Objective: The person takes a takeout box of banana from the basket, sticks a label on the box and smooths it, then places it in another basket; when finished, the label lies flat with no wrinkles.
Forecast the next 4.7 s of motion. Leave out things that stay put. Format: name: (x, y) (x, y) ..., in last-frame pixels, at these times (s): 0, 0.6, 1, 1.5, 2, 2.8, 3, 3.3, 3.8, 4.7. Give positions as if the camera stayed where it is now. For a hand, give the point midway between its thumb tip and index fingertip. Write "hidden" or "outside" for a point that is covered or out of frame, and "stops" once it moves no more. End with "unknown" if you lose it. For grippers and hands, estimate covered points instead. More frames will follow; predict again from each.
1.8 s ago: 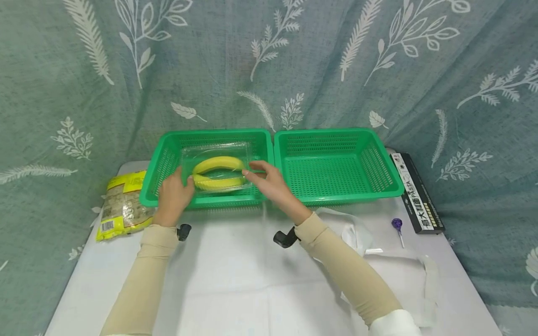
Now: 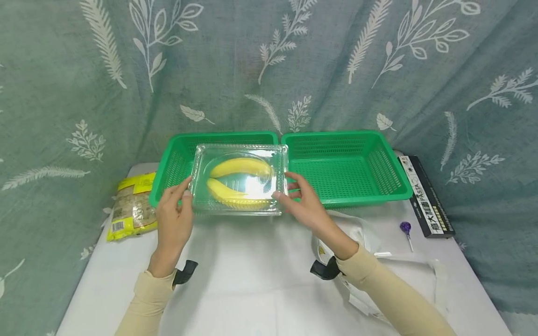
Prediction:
clear plastic box of bananas: (239, 179) (252, 224) (257, 247) (263, 242) stops
left hand: (180, 183) (189, 234) (200, 250) (212, 242) (212, 241) (212, 241) (212, 241) (210, 240) (224, 240) (339, 287)
right hand: (270, 182) (286, 231) (288, 248) (292, 241) (293, 239) (292, 241) (292, 240) (295, 238) (318, 255) (350, 299)

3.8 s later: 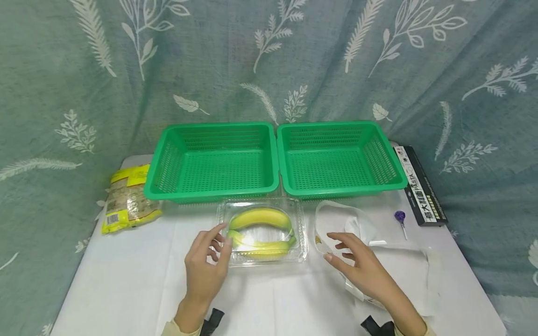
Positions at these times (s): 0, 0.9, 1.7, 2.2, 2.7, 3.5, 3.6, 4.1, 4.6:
banana sticker label: hidden hidden hidden (353, 270) (350, 269) (346, 278) (343, 273) (312, 256) (291, 244)
left hand: (220, 231) (335, 276) (333, 259) (332, 259) (332, 259) (333, 255) (331, 257) (304, 252) (283, 241)
right hand: (315, 245) (345, 287) (341, 276) (343, 270) (342, 273) (335, 273) (334, 269) (305, 253) (281, 243)

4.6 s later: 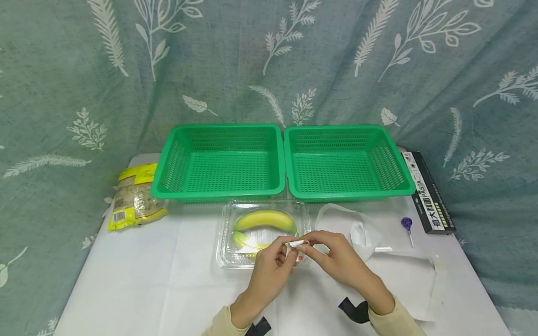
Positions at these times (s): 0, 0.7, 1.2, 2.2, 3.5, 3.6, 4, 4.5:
banana sticker label: (297, 247) (286, 242) (274, 230) stops
left hand: (289, 244) (274, 245) (257, 232) (254, 227) (256, 234) (257, 235) (253, 231) (259, 227)
right hand: (287, 246) (278, 232) (267, 222) (265, 223) (265, 221) (265, 221) (267, 224) (265, 231)

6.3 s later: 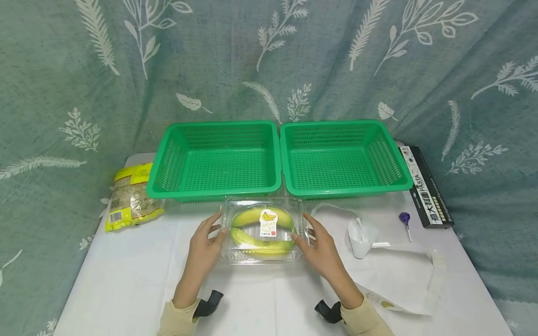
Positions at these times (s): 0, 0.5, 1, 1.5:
clear plastic box of bananas: (262, 231) (265, 236) (293, 219) (329, 170)
banana sticker label: (268, 223) (271, 230) (300, 213) (335, 164)
left hand: (214, 219) (217, 230) (231, 222) (275, 169)
right hand: (288, 222) (293, 227) (329, 213) (362, 167)

